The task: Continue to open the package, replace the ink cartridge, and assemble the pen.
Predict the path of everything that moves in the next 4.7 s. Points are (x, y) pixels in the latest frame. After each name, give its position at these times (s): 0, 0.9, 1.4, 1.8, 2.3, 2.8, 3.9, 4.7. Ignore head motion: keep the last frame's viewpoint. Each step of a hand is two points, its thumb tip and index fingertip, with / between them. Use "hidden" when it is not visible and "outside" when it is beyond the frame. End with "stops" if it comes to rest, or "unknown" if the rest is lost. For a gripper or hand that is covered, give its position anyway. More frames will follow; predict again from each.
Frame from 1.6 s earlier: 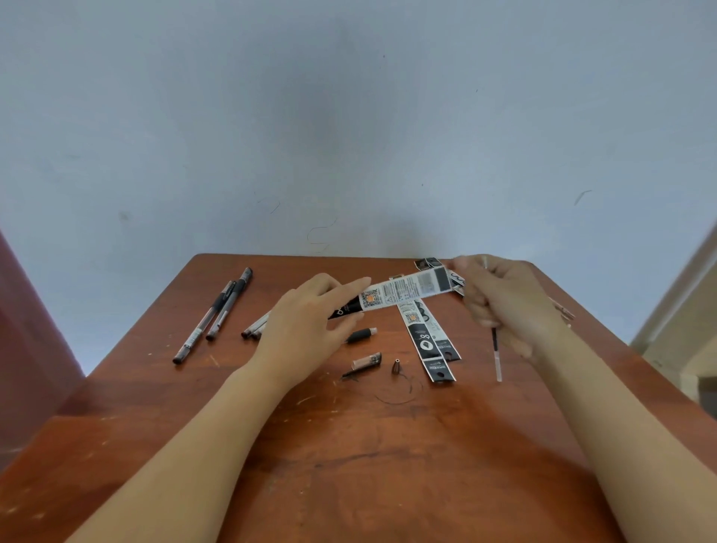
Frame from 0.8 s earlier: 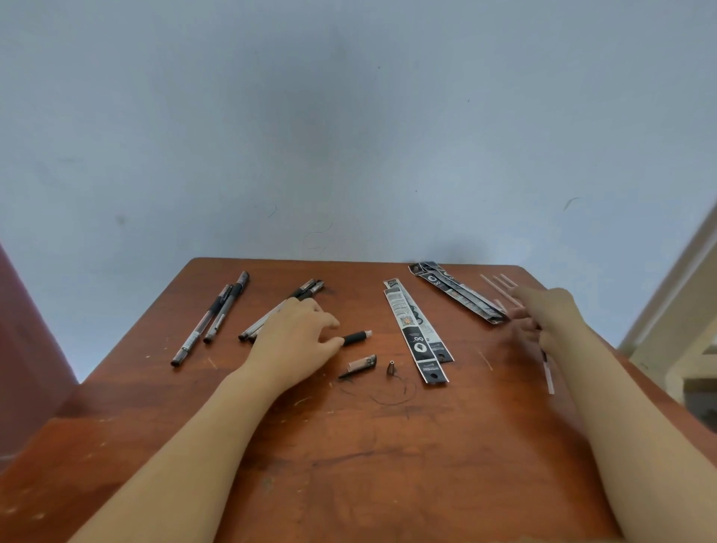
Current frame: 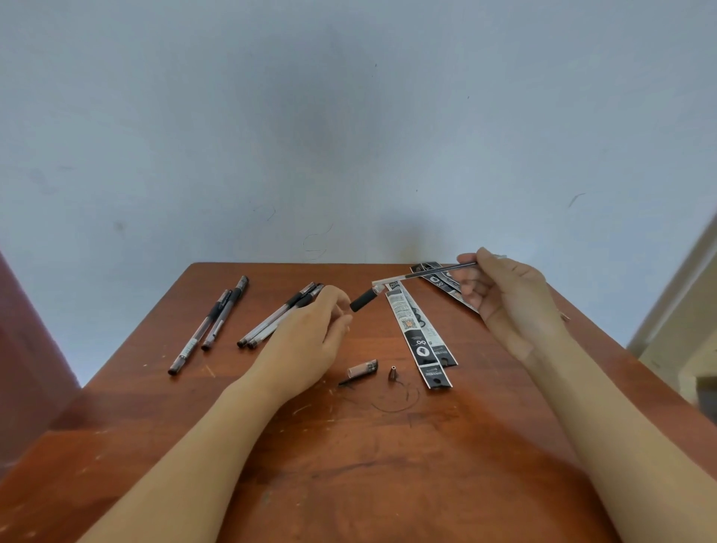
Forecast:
black ink refill: (429, 271) (429, 271) (397, 301) (377, 308) (386, 322) (381, 319) (345, 300) (331, 290)
clear pen with black grip: (342, 310) (339, 308) (342, 318) (337, 325) (343, 334) (336, 339) (306, 322) (298, 319)
left hand: (352, 310)/(357, 304) (347, 308)/(353, 302) (351, 316)/(357, 311) (358, 317)/(376, 297) (366, 328)/(387, 308) (360, 328)/(387, 310) (339, 306)/(342, 318) (326, 296)/(333, 264)
right hand: (475, 246)/(459, 257) (479, 246)/(462, 255) (440, 282)/(425, 287) (418, 296)/(408, 290) (396, 315)/(395, 320) (406, 307)/(402, 307) (573, 286)/(565, 297) (578, 338)/(580, 336)

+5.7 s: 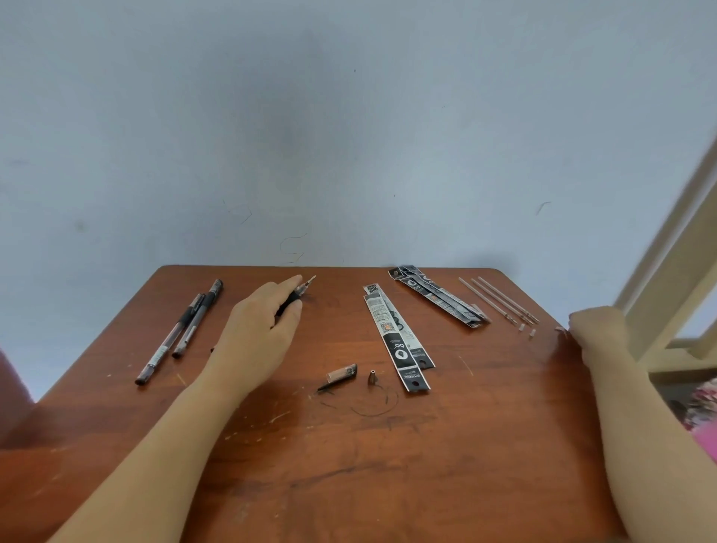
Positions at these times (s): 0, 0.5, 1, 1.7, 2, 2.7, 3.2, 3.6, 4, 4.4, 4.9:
black ink refill: (308, 282) (308, 282) (310, 282) (309, 283) (314, 285) (346, 315) hidden hidden hidden hidden hidden
clear pen with black grip: (277, 313) (276, 315) (276, 316) (276, 317) (279, 317) (304, 334) (317, 342) stops
metal pen nose cone: (372, 377) (372, 377) (372, 377) (372, 377) (372, 377) (375, 320) (367, 326) (359, 335) stops
left hand: (297, 288)/(299, 252) (298, 288)/(299, 250) (299, 286)/(300, 250) (300, 287)/(300, 250) (302, 291)/(304, 257) (331, 313)/(340, 286) (346, 328)/(362, 313) (352, 334)/(368, 318) (348, 328)/(360, 315) (349, 333)/(362, 314) (351, 334)/(362, 314)
right hand: (582, 327)/(576, 329) (573, 334)/(563, 332) (543, 337)/(547, 336) (567, 321)/(553, 324) (412, 301)/(409, 308) (368, 322)/(369, 319) (360, 326)/(357, 321) (354, 332)/(351, 336) (356, 331)/(358, 328) (353, 335)/(356, 338) (354, 335)/(355, 334)

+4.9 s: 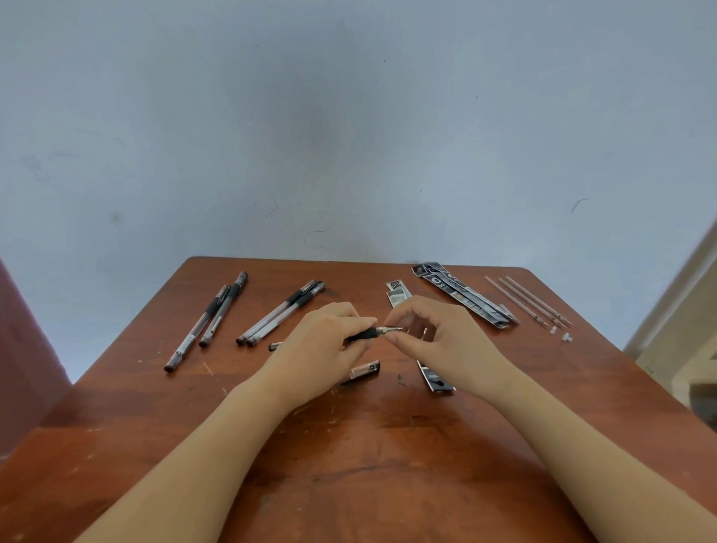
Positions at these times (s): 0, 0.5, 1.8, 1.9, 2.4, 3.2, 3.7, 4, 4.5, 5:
clear pen with black grip: (341, 337) (344, 338) (355, 331) (354, 328) (315, 307) (340, 325) (345, 334) (346, 337) (352, 337) (350, 324)
clear pen cap with black clip: (363, 371) (363, 371) (363, 371) (363, 371) (369, 376) (400, 323) (397, 338) (397, 339) (397, 341) (396, 326)
metal pen nose cone: (388, 329) (383, 335) (397, 337) (396, 332) (369, 288) hidden hidden hidden hidden hidden
left hand: (376, 331)/(387, 310) (373, 335)/(388, 316) (355, 360)/(359, 348) (361, 349)/(361, 343) (336, 295)/(339, 280) (356, 316)/(368, 299) (362, 320)/(373, 306) (365, 324)/(375, 310) (347, 371)/(358, 356) (343, 339)/(353, 322)
right hand: (379, 332)/(381, 330) (377, 330)/(383, 338) (390, 331)/(397, 354) (389, 321)/(393, 348) (358, 370)/(349, 357) (395, 331)/(389, 318) (394, 349)/(389, 337) (392, 344)/(387, 337) (395, 345)/(387, 341) (390, 329)/(381, 321)

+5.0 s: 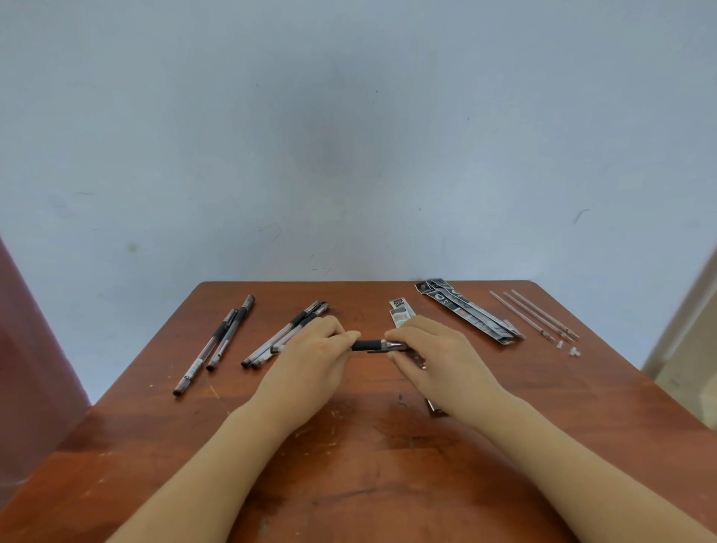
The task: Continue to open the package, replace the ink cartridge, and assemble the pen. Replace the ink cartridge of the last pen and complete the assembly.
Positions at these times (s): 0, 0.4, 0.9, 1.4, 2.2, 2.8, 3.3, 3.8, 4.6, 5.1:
clear pen with black grip: (345, 346) (247, 299) (249, 334) (257, 308) (230, 342) stops
clear pen cap with black clip: (392, 346) (262, 262) (268, 311) (260, 306) (251, 310) stops
clear pen with black grip: (290, 334) (290, 334) (290, 334) (290, 334) (330, 326) (355, 348) (358, 348) (370, 350) (317, 329) (326, 337)
clear pen cap with black clip: (320, 309) (320, 309) (320, 309) (320, 309) (384, 302) (401, 343) (411, 341) (428, 340) (401, 357) (375, 396)
metal pen nose cone: hidden hidden hidden hidden hidden hidden hidden hidden (367, 312) (378, 325)
left hand: (344, 359)/(353, 342) (236, 310)/(239, 287) (243, 323)/(258, 323) (261, 315)/(272, 315) (316, 319)/(326, 317) (363, 342)/(374, 330) (364, 340)/(375, 336) (377, 341)/(386, 343) (329, 324)/(340, 324) (340, 331)/(350, 321)
right hand: (387, 349)/(380, 341) (339, 414)/(343, 388) (333, 423)/(335, 392) (337, 426)/(326, 385) (391, 322)/(394, 282) (380, 343)/(371, 336) (389, 346)/(383, 345) (404, 349)/(400, 345) (388, 365)/(378, 364) (360, 368)/(363, 368)

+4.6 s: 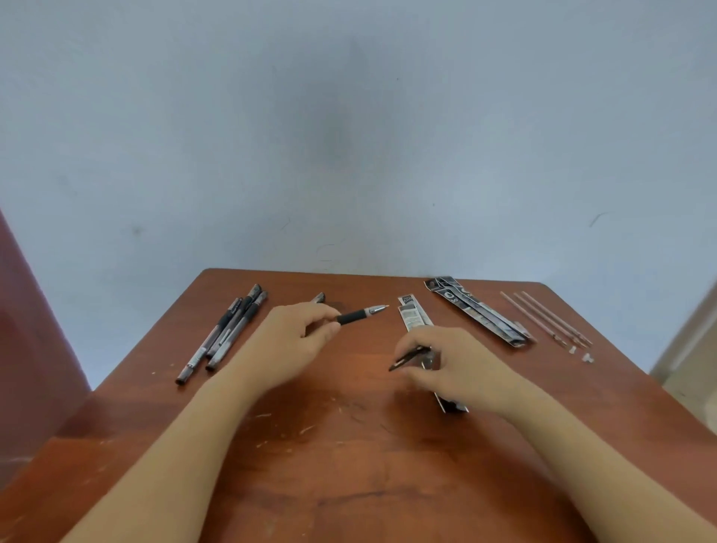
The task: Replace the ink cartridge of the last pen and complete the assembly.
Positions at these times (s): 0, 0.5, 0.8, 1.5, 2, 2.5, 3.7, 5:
clear pen with black grip: (327, 324) (335, 331) (351, 340) (355, 346) (356, 343) (354, 343) (334, 332) (337, 335)
clear pen cap with black clip: (412, 356) (384, 395) stops
metal pen nose cone: (379, 308) (389, 321) (407, 338) (400, 343) (405, 340) (408, 342) (404, 359) (398, 380)
left hand: (339, 318)/(350, 320) (350, 326)/(360, 316) (364, 336)/(380, 326) (364, 338)/(376, 340) (366, 335)/(380, 333) (366, 336)/(381, 332) (351, 321)/(360, 319) (353, 325)/(361, 313)
right hand: (397, 364)/(389, 362) (369, 365)/(372, 366) (404, 307)/(408, 357) (393, 337)/(395, 345) (399, 320)/(403, 351) (390, 344)/(394, 333) (402, 352)/(391, 355) (424, 318)/(418, 319)

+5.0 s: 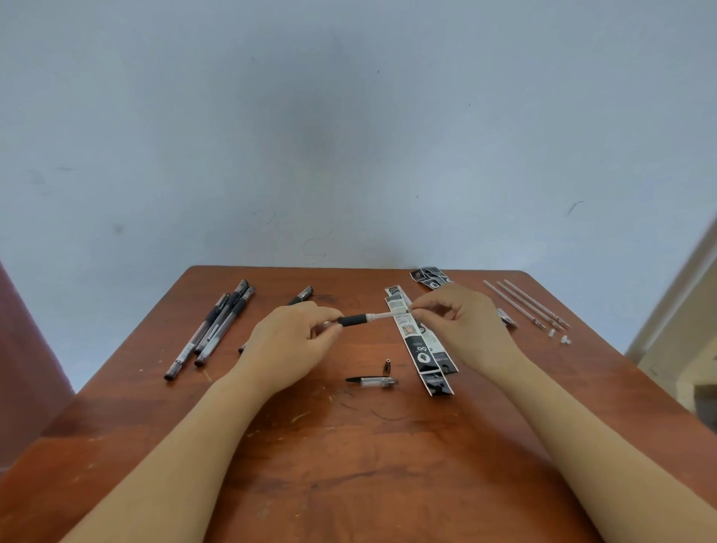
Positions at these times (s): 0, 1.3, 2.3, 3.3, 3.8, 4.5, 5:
clear pen with black grip: (326, 325) (316, 323) (328, 345) (330, 352) stops
empty clear refill: (383, 316) (536, 303) stops
black and white refill wrapper: (416, 340) (416, 340) (414, 340) (413, 339) (370, 304) (336, 324) (335, 358)
left hand: (341, 315)/(349, 303) (331, 311)/(336, 299) (336, 337)/(350, 327) (346, 337)/(354, 333) (352, 287)/(363, 283) (361, 304)/(359, 327) (373, 329)/(374, 333)
right hand: (411, 306)/(405, 308) (567, 306)/(550, 305) (395, 336)/(415, 328) (417, 341)/(423, 333) (397, 323)/(390, 318) (385, 304)/(392, 273) (372, 333)/(381, 299)

